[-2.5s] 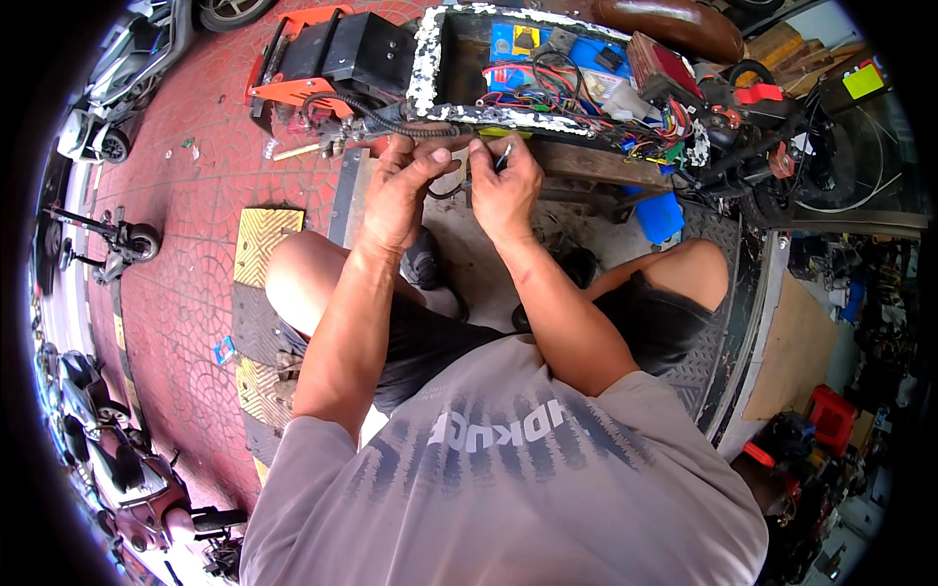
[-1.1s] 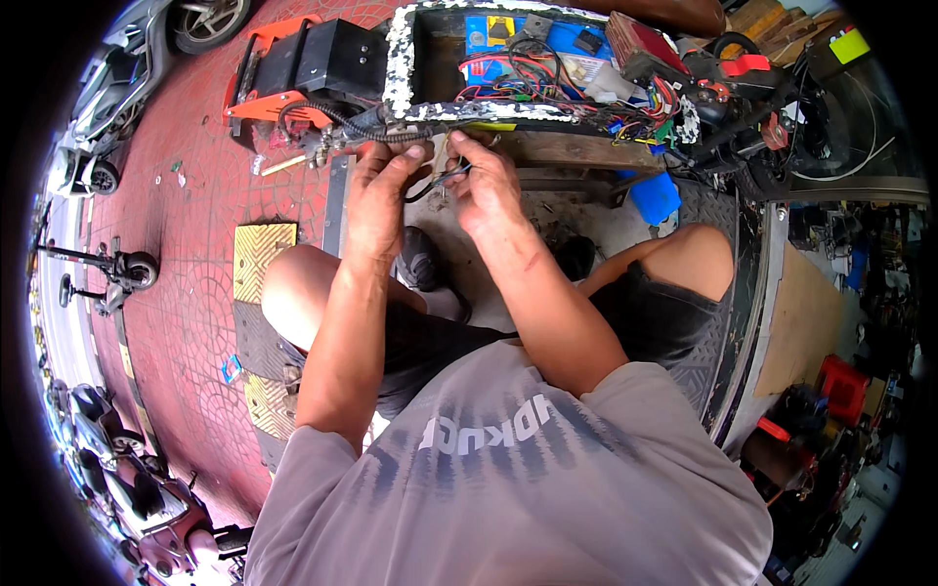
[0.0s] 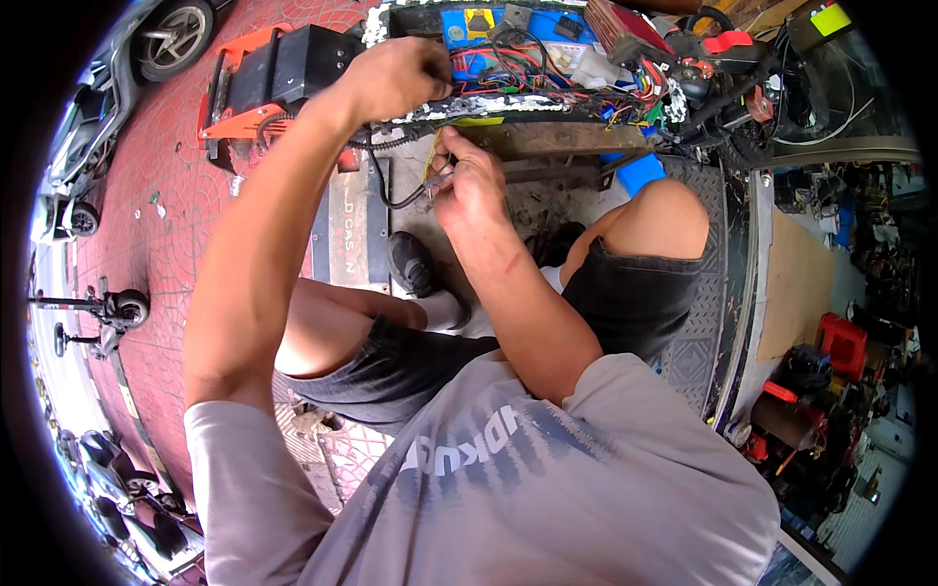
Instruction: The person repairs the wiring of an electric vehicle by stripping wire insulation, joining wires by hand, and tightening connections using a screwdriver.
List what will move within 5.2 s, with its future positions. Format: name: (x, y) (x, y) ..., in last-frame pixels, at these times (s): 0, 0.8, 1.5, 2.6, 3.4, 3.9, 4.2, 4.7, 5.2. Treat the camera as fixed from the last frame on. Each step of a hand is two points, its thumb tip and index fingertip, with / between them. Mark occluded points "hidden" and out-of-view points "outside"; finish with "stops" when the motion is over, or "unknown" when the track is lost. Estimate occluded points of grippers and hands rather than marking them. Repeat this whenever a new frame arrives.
black cable with colored wire ends: (413, 196) (429, 172) (411, 168) (408, 196) (402, 175) (403, 173) (408, 175) (409, 171) (423, 148)
left hand: (441, 89)/(438, 80) (428, 142)/(397, 136) (413, 136)/(392, 129) (435, 85)/(432, 83) (419, 74)/(412, 65) (418, 122)/(433, 93) (419, 120)/(430, 97) (395, 141)/(401, 122) (420, 149)/(404, 135)
right hand: (447, 129)/(448, 132) (437, 124)/(434, 116) (428, 122)/(426, 123) (441, 128)/(441, 131) (432, 129)/(432, 134) (437, 125)/(433, 128) (447, 123)/(432, 123) (437, 128)/(426, 129) (437, 119)/(430, 115)

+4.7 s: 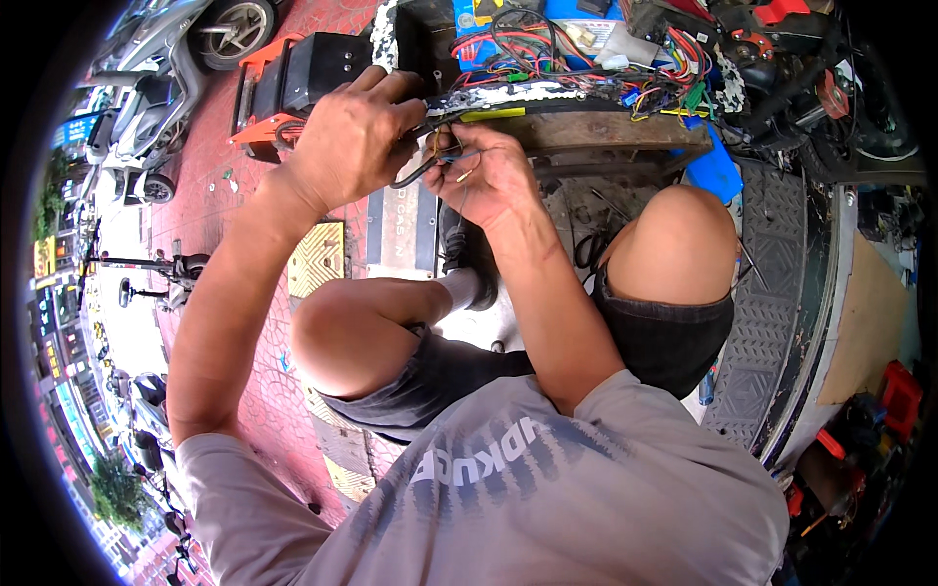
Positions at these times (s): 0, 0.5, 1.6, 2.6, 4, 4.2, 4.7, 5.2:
black cable with colored wire ends: (422, 168) (438, 145) (432, 176) (424, 166) (451, 150) (448, 150) (454, 149) (450, 158)
left hand: (401, 140)/(403, 121) (426, 147)/(408, 134) (456, 70)/(444, 64) (447, 63)/(431, 60) (441, 140)/(416, 115) (439, 140)/(416, 123) (438, 129)/(420, 127) (439, 131)/(417, 134)
right hand: (459, 122)/(444, 124) (460, 112)/(450, 109) (457, 116)/(451, 117) (463, 136)/(459, 138) (453, 113)/(453, 108) (453, 118)/(452, 114) (455, 120)/(454, 123) (457, 115)/(454, 123)

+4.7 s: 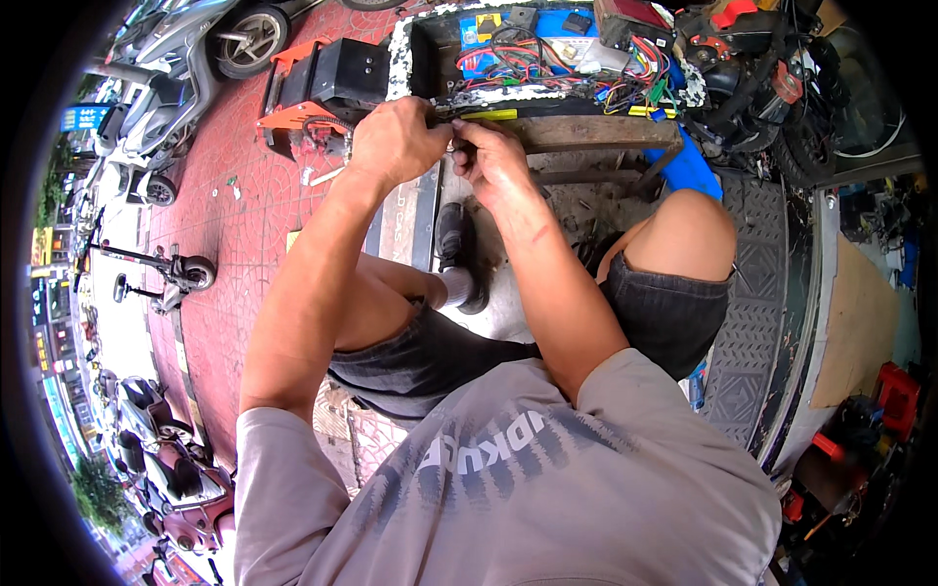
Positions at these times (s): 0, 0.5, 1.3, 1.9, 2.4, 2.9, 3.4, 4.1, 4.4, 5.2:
black cable with colored wire ends: (454, 146) (450, 154) (451, 147) (452, 147) (442, 149) (458, 117) (433, 174) (416, 170) (413, 170) (426, 142)
left hand: (442, 127)/(425, 127) (442, 130)/(423, 133) (440, 141)/(430, 136) (439, 159)/(416, 148) (437, 149)/(434, 120) (439, 119)/(442, 94) (452, 116)/(473, 93) (454, 87)/(462, 98) (454, 83)/(464, 94) (452, 73)/(462, 75)
right hand: (456, 121)/(455, 124) (458, 117)/(455, 124) (460, 124)/(459, 126) (468, 144)/(460, 140) (466, 139)/(468, 142) (469, 129)/(471, 136) (472, 125)/(472, 128) (465, 112)/(471, 125) (458, 114)/(466, 122) (471, 114)/(478, 118)

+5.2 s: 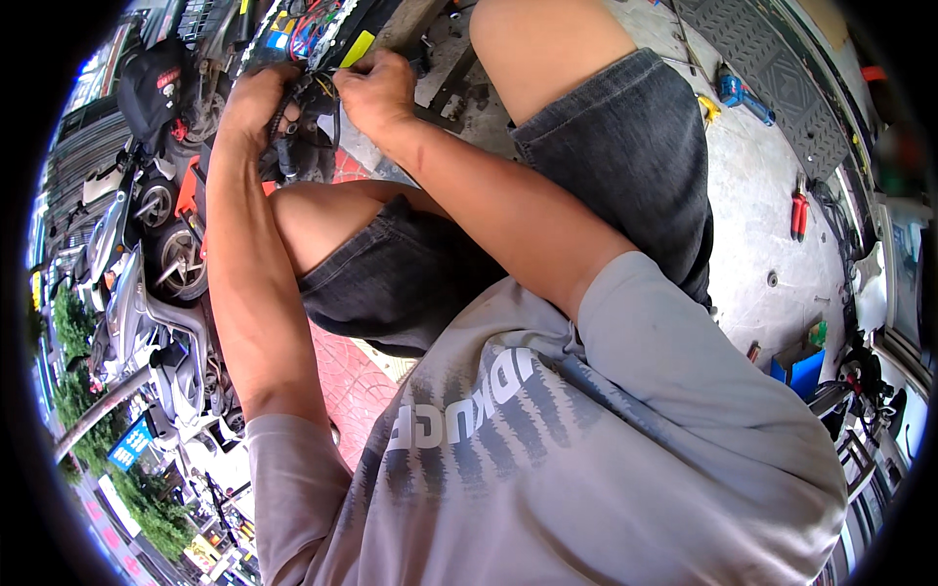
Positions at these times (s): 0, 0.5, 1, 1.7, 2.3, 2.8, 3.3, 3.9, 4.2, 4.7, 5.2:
black cable with colored wire ends: (336, 129) (345, 130) (345, 136) (351, 146) (348, 136) (344, 150) (351, 132) (355, 137) stops
left hand: (293, 67)/(304, 66) (292, 70)/(307, 69) (297, 74)/(311, 64) (303, 71)/(314, 63) (303, 71)/(315, 73) (307, 80)/(309, 69) (303, 73)/(311, 66) (295, 73)/(303, 62) (297, 68)/(307, 59) (300, 72)/(309, 70) (302, 76)/(311, 73)
right hand: (340, 73)/(350, 73) (334, 73)/(336, 78) (336, 70)/(341, 75) (335, 74)/(342, 73) (333, 78)/(336, 79) (331, 81)/(342, 78) (334, 74)/(336, 80) (340, 82)/(337, 80) (336, 81)/(335, 79) (334, 78)/(328, 79) (337, 81)/(330, 87)

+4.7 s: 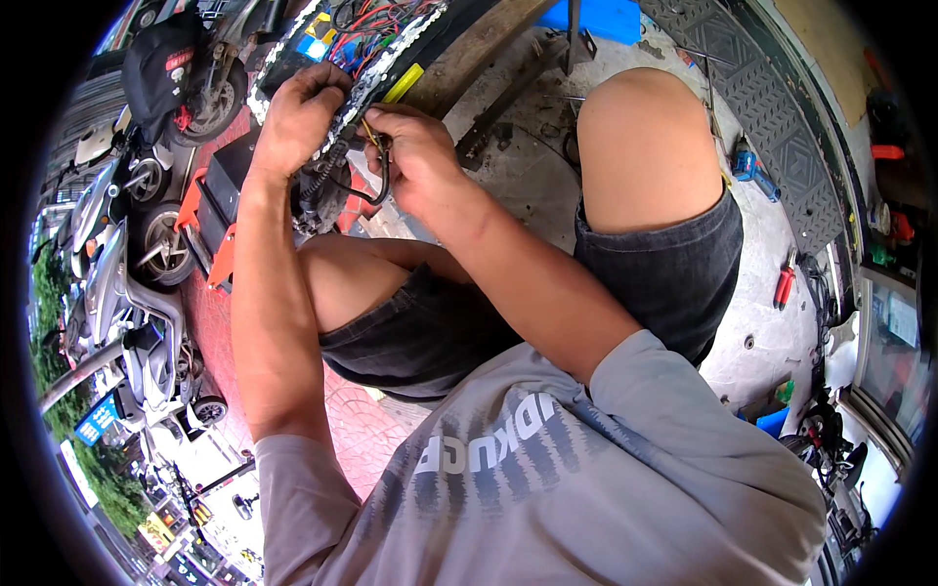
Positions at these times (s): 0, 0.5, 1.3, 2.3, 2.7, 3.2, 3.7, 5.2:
black cable with colored wire ends: (385, 182) (389, 179) (394, 178) (367, 170) stops
yellow-handled screwdriver: hidden hidden hidden (724, 175) (724, 175) (727, 188) (681, 123) (534, 128)
left hand: (335, 93)/(344, 91) (336, 98)/(346, 96) (334, 99)/(343, 90) (321, 96)/(327, 103) (304, 110)/(300, 121) (305, 102)/(314, 109) (373, 108)/(333, 87) (360, 123)/(335, 89)
right hand: (374, 110)/(366, 109) (374, 112)/(367, 119) (379, 109)/(371, 122) (475, 104)/(471, 104) (614, 140)/(615, 147) (714, 182)/(728, 202) (676, 107)/(667, 117) (404, 140)/(375, 125)

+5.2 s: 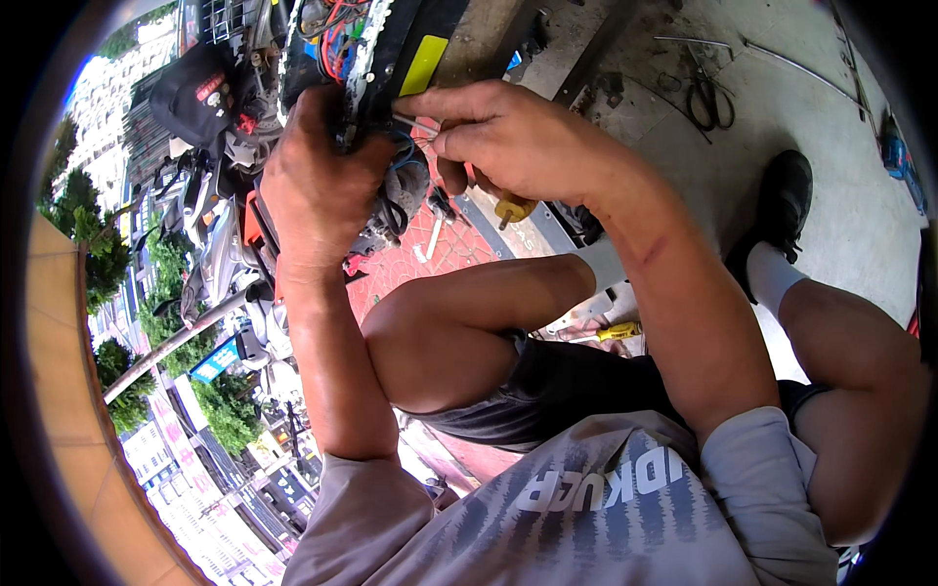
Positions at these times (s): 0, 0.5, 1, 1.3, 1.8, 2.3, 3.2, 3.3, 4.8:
black cable with colored wire ends: (410, 183) (410, 183) (440, 203) (415, 177) (478, 163) (508, 201) (406, 165) stops
yellow-handled screwdriver: (501, 199) (325, 139) (218, 236) (303, 234) (471, 159) (588, 232) (408, 233) (408, 232) (369, 220)
left hand: (377, 131)/(339, 96) (374, 138)/(338, 98) (374, 235)/(382, 216) (351, 235)/(380, 210) (446, 244)/(455, 235) (454, 248)/(454, 225) (350, 171)/(340, 141) (351, 170)/(340, 141) (360, 159)/(340, 145)
right hand: (430, 145)/(401, 125) (412, 143)/(381, 132) (438, 126)/(410, 118) (447, 115)/(419, 102) (468, 122)/(457, 120) (459, 142)/(475, 162) (433, 151)/(431, 142) (433, 151)/(431, 142) (419, 137)/(413, 141)

